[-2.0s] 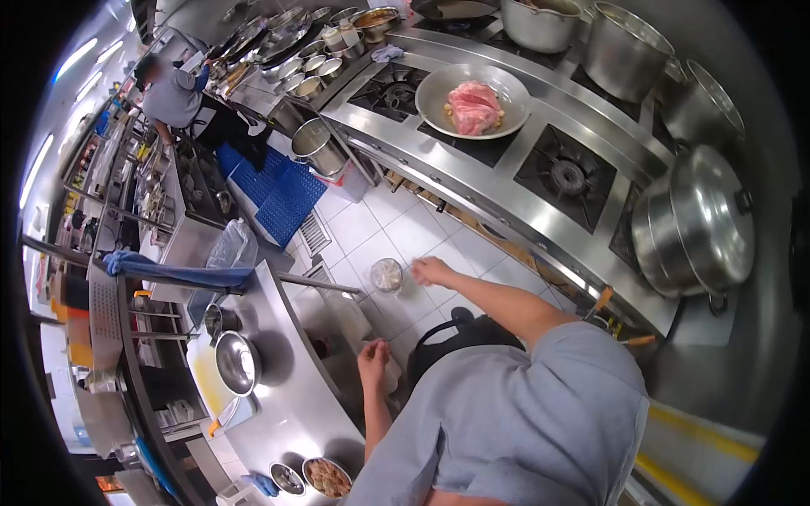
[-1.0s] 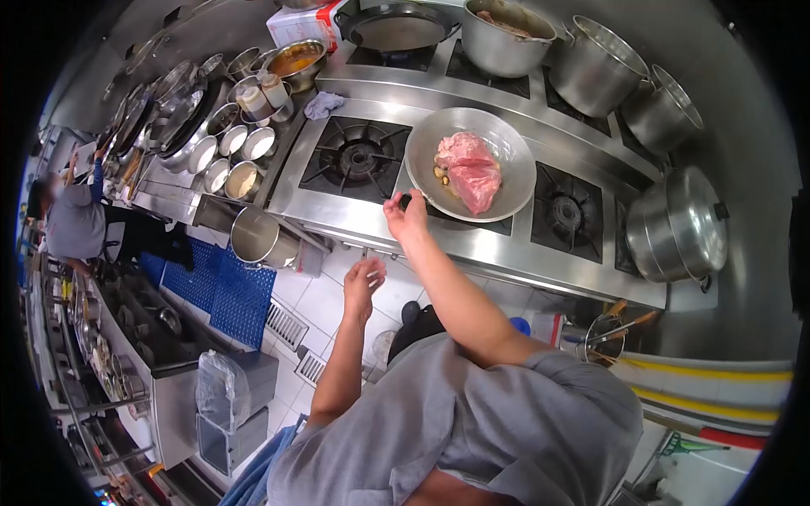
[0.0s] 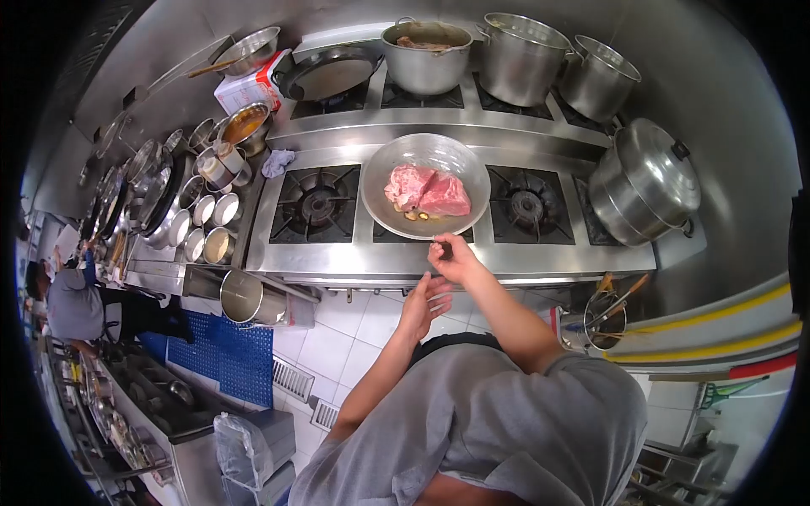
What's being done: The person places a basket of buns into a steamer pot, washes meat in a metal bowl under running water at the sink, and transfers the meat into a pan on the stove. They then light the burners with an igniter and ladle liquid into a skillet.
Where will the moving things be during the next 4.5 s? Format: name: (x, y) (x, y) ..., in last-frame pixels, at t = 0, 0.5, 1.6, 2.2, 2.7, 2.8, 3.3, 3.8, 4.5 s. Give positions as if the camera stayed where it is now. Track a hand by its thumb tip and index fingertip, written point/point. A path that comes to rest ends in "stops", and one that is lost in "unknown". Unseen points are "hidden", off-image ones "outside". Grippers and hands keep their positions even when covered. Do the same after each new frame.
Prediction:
wide metal pan with raw meat: (425, 186) (431, 186) (428, 187) (428, 187) (428, 187) (428, 187) (437, 181) (503, 203) (543, 212)
left hand: (429, 277)/(445, 282) (456, 327)/(462, 324) outside (313, 505)/(306, 493) (431, 371)/(426, 369) (457, 317)/(457, 315) (463, 300)/(472, 303) (426, 401)/(424, 406) (476, 364)/(466, 361)
right hand: (437, 237)/(440, 242) (453, 237)/(451, 242) (333, 479)/(327, 473) outside (486, 254)/(467, 277) (475, 232)/(459, 253) (482, 220)/(486, 224) (553, 252)/(558, 258) (574, 236)/(569, 243)

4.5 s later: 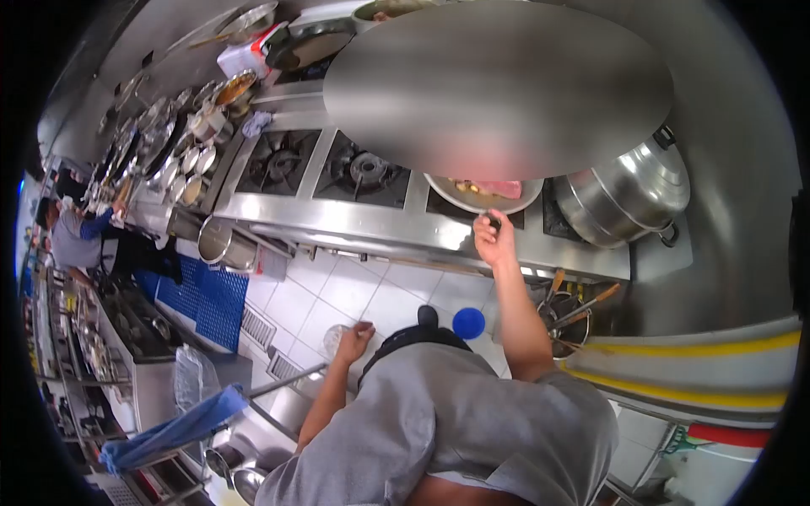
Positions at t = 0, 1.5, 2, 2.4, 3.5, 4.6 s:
wide metal pan with raw meat: (485, 187) (479, 164) stops
blue gas igniter: hidden hidden (292, 449) (478, 296) (459, 241) (462, 241)
left hand: (372, 329)/(368, 326) outside (322, 435)/(316, 429) (412, 285)/(411, 284) (427, 249)/(433, 248) (431, 254)/(432, 253)

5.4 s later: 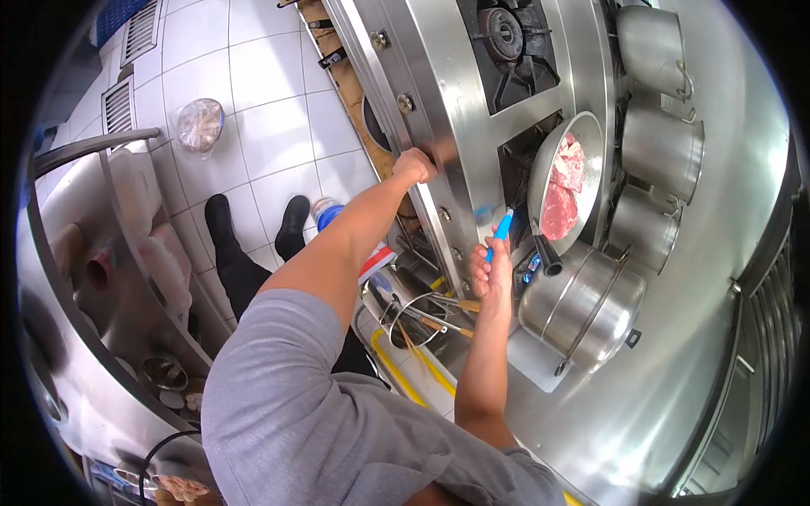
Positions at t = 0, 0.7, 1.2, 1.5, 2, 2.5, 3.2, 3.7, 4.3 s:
blue gas igniter: (501, 230) (504, 227) (503, 221) (502, 219) (506, 222) (475, 266) (460, 285) (456, 289) (447, 297)
left hand: (422, 175)/(420, 172) (423, 176)/(422, 173) (436, 176)/(433, 179) (424, 155)/(426, 163) (426, 153)/(425, 163) (431, 160)/(428, 165) (432, 162)/(429, 166) (433, 162)/(428, 166) (427, 163)/(421, 178)
right hand: (490, 238)/(496, 230) (492, 234)/(495, 229) (493, 229)/(496, 223) (491, 226)/(496, 219) (495, 230)/(496, 222) (456, 278)/(467, 261) (436, 303)/(452, 282) (431, 311)/(448, 286) (423, 316)/(443, 295)

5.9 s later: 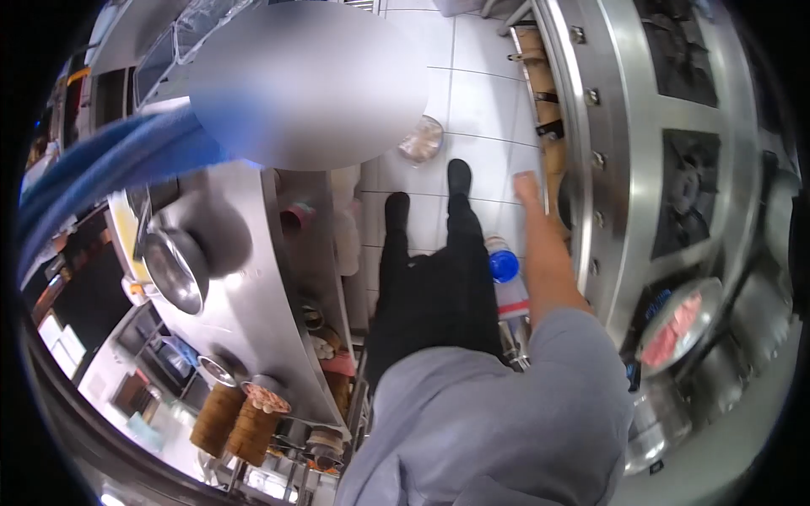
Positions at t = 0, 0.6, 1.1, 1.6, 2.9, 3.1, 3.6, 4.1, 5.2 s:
steel skillet with black handle: hidden hidden (520, 151) (441, 151) (477, 155) (473, 169) (480, 204) (485, 193) (477, 206)
black smartphone: hidden hidden hidden hidden hidden hidden (308, 275) (287, 268) (291, 260)

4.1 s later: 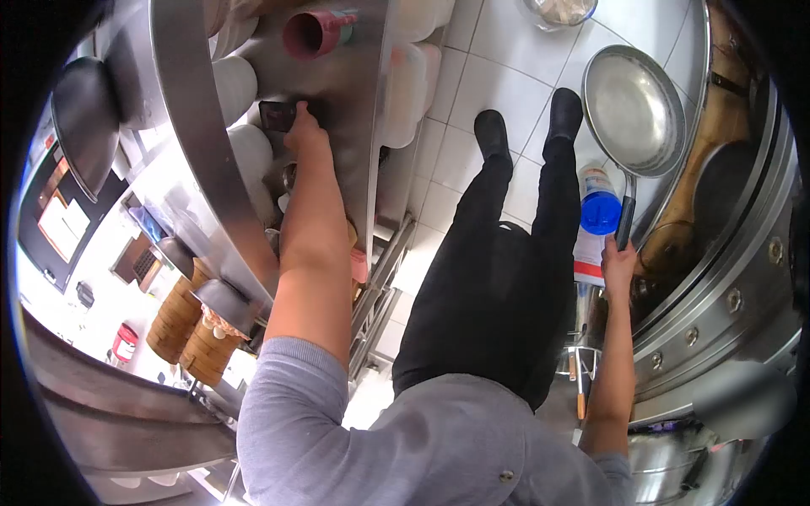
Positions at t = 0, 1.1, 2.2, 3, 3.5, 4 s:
metal ladle with wooden handle: hidden hidden hidden (603, 378) (557, 405) (550, 458)
black smartphone: (281, 116) (280, 99) hidden hidden hidden hidden
left hand: (302, 101)/(306, 124) (458, 175)/(421, 144) (661, 413)/(703, 360) (657, 385)/(685, 346) unknown
right hand: (609, 235)/(609, 241) (596, 276)/(602, 275) unknown

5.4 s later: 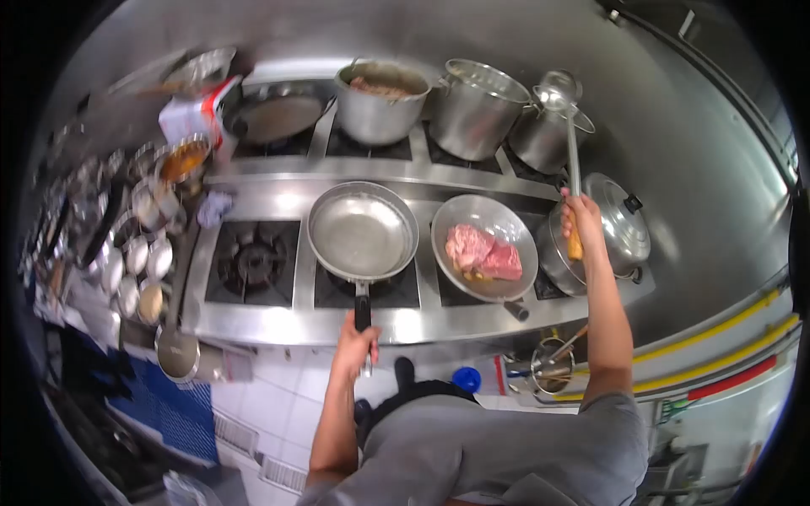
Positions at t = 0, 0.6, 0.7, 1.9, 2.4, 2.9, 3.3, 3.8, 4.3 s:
steel skillet with black handle: (362, 231) (492, 138) (497, 137) (481, 136) (484, 133) (486, 130) (487, 134) (470, 148) (481, 136)
metal ladle with wooden handle: (572, 162) (531, 85) (534, 82) (552, 177) (536, 99) (541, 78) (567, 98) (541, 199) (549, 115)
left hand: (379, 328)/(372, 316) (512, 194)/(505, 193) (517, 189)/(510, 188) (515, 175)/(513, 180) (517, 180)/(509, 182) (521, 177)/(517, 183) (518, 178)/(517, 184) (506, 202)/(501, 206) (513, 191)/(504, 189)
right hand: (569, 193)/(566, 194) (539, 70)/(533, 79) (543, 67)/(540, 74) (571, 224)/(563, 218) (542, 118)/(543, 122) (561, 59)/(541, 70) (597, 96)/(569, 99) (558, 243)/(547, 241) (555, 148)/(561, 145)

